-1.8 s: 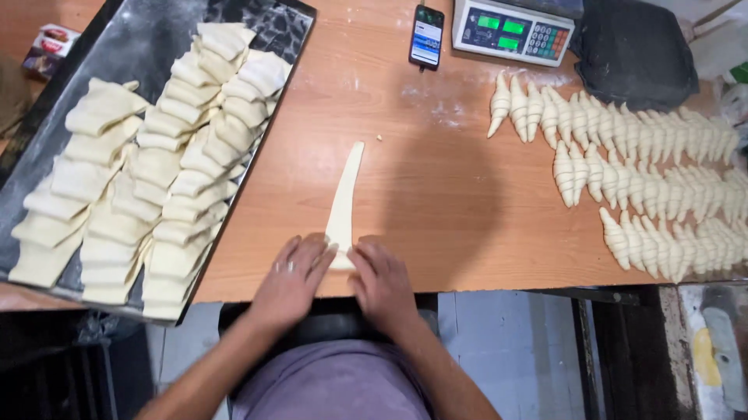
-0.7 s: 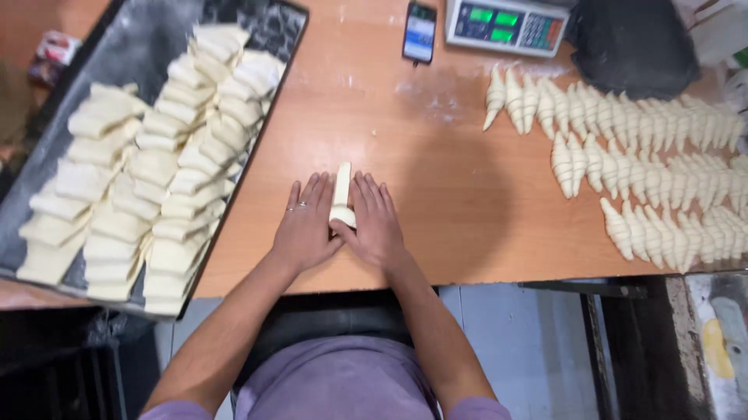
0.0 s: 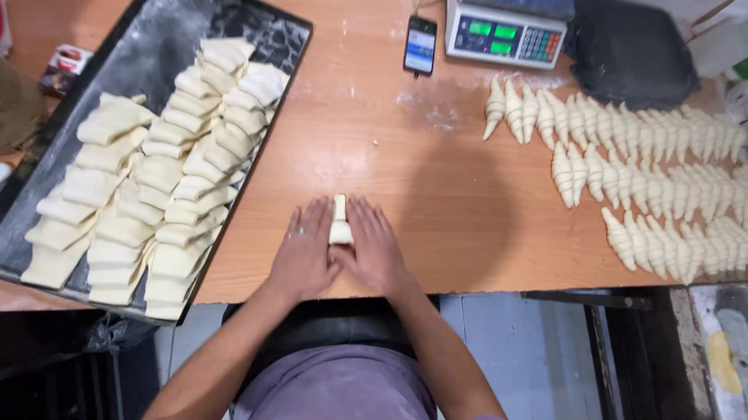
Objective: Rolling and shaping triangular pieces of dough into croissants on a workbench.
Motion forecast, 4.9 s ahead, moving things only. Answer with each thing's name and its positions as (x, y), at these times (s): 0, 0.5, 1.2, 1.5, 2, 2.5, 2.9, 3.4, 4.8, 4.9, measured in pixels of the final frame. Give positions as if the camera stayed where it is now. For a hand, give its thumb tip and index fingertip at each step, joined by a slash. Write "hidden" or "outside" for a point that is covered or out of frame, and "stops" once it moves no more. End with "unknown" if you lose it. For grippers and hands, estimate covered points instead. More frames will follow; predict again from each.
croissant dough piece: (340, 230) (333, 247) (333, 265) (324, 273) (352, 193) (512, 170) (538, 187) stops
croissant dough piece: (227, 51) (227, 51) (227, 51) (227, 51) (227, 51) (227, 51) (227, 51) outside (307, 314) (324, 314)
left hand: (339, 257)/(326, 203) (330, 274)/(319, 235) (331, 295)/(334, 268) (371, 272)/(342, 227) (357, 210)/(360, 187) (338, 161)/(333, 153) (339, 157)/(336, 152) (328, 154)/(331, 149) (326, 271)/(335, 271) (325, 268)/(332, 269)
right hand: (332, 251)/(348, 203) (334, 283)/(338, 247) (333, 243)/(349, 230) (358, 203)/(374, 204) (407, 257)/(408, 252) (504, 169)/(522, 151) (345, 100)/(339, 82) (205, 50)/(218, 36) (340, 294)/(340, 285) (371, 262)/(369, 258)

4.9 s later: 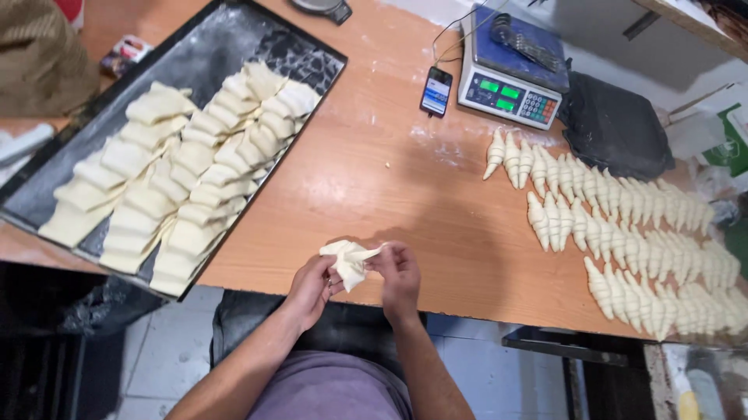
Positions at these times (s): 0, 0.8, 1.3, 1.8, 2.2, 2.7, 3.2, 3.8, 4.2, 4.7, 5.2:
croissant dough piece: (349, 261) (356, 272) (363, 280) (365, 276) (308, 208) (384, 233) (414, 245) (388, 170) (360, 208) (356, 230) (364, 214)
left hand: (333, 253)/(339, 256) (403, 256)/(386, 240) (390, 234)/(373, 240) (389, 233)/(375, 234) (265, 103)/(260, 143) (390, 245)/(405, 202) (433, 240)/(442, 198) (387, 191)/(392, 181) (341, 274)/(348, 247) (342, 263)/(350, 249) (354, 244)/(358, 199)
right hand: (381, 250)/(379, 246) (360, 272)/(353, 268) (369, 273)/(366, 265) (365, 273)/(361, 265) (430, 296)/(421, 307) (374, 263)/(402, 226) (464, 245)/(468, 220) (419, 191)/(418, 177) (365, 275)/(369, 250) (359, 268)/(363, 251) (354, 240)/(380, 202)

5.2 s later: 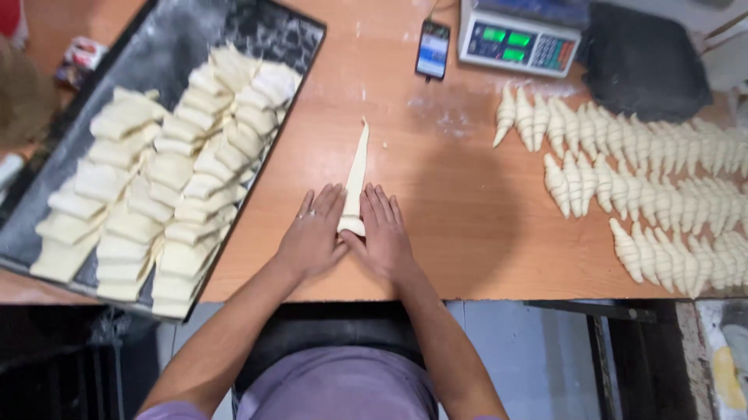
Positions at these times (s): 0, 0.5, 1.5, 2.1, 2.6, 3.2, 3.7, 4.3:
croissant dough piece: (353, 208) (347, 239) (347, 217) (348, 247) (345, 245) (343, 265) (337, 252) (378, 225)
left hand: (345, 244)/(341, 196) (332, 276)/(336, 245) (345, 241)/(333, 194) (347, 288)/(341, 241) (334, 273)/(336, 243) (336, 287)/(341, 260) (380, 238)/(351, 201) (388, 223)/(376, 198)
right hand: (343, 241)/(364, 196) (355, 283)/(358, 247) (342, 239)/(361, 194) (339, 289)/(351, 241) (350, 276)/(353, 245) (350, 284)/(351, 260) (390, 231)/(404, 236) (406, 223)/(382, 217)

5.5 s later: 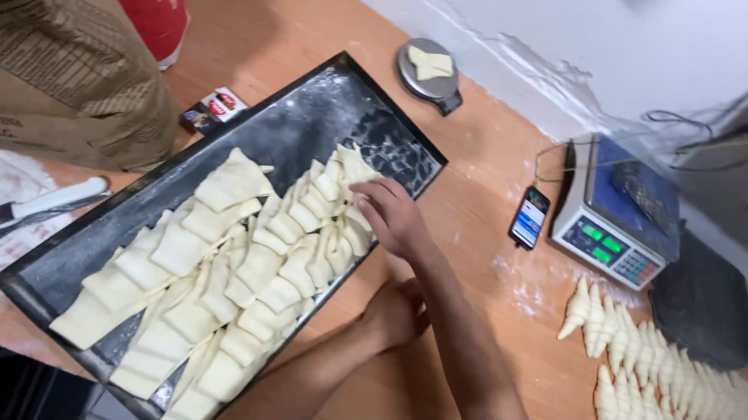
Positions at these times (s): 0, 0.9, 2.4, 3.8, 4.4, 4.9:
croissant dough piece: (358, 170) (377, 146) outside outside outside hidden
left hand: (431, 309)/(432, 297) (437, 294)/(434, 294) outside/(448, 404) outside/(451, 407) (404, 310)/(381, 315) outside
right hand: (363, 202)/(357, 188) (431, 147)/(425, 147) outside/(474, 418) outside outside outside

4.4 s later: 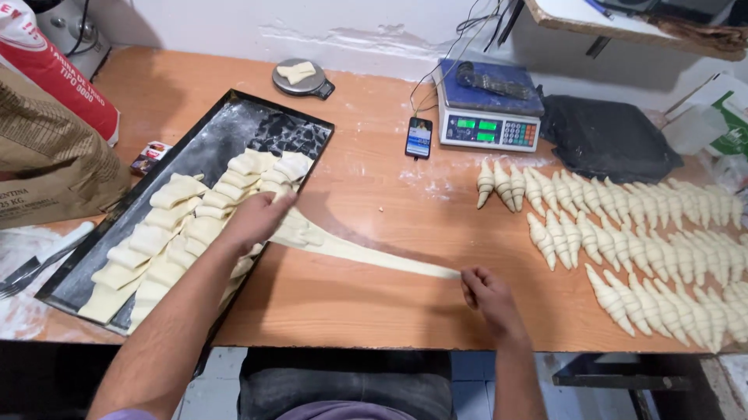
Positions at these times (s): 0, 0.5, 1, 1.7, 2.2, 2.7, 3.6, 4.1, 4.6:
croissant dough piece: (339, 246) (356, 236) (357, 224) (353, 226) (352, 230) (352, 221) (359, 230) (352, 285) (340, 275)
left hand: (294, 195)/(289, 213) (342, 239)/(343, 219) (365, 172)/(368, 152) (336, 275)/(346, 254) (348, 251)/(346, 211) (349, 289)/(346, 250) (354, 266)/(347, 220) (346, 288)/(347, 269) (337, 291)/(335, 268)
right hand: (466, 272)/(463, 280) (368, 245)/(367, 225) (384, 170)/(384, 155) (368, 270)/(363, 256) (351, 255)/(361, 231) (344, 288)/(354, 248) (348, 266)/(367, 224) (361, 291)/(366, 273) (344, 294)/(350, 268)

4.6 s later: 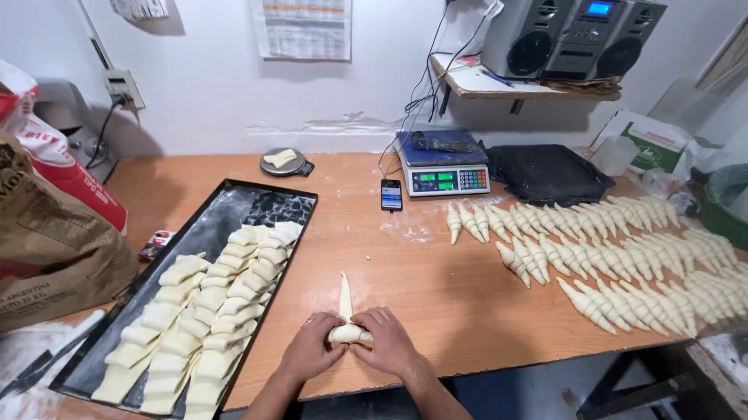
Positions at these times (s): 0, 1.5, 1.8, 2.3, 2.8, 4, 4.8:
croissant dough piece: (347, 330) (354, 301) (353, 327) (352, 304) (351, 330) (337, 300) (451, 204)
left hand: (346, 346)/(342, 325) (358, 332)/(343, 292) (348, 348)/(350, 325) (355, 327)/(343, 286) (343, 379)/(345, 340) (365, 278)/(337, 266) (349, 261)/(342, 253)
right hand: (352, 348)/(355, 322) (352, 329)/(364, 286) (364, 351)/(367, 327) (351, 326)/(361, 288) (358, 371)/(356, 332) (402, 329)/(408, 326) (458, 214)/(469, 206)

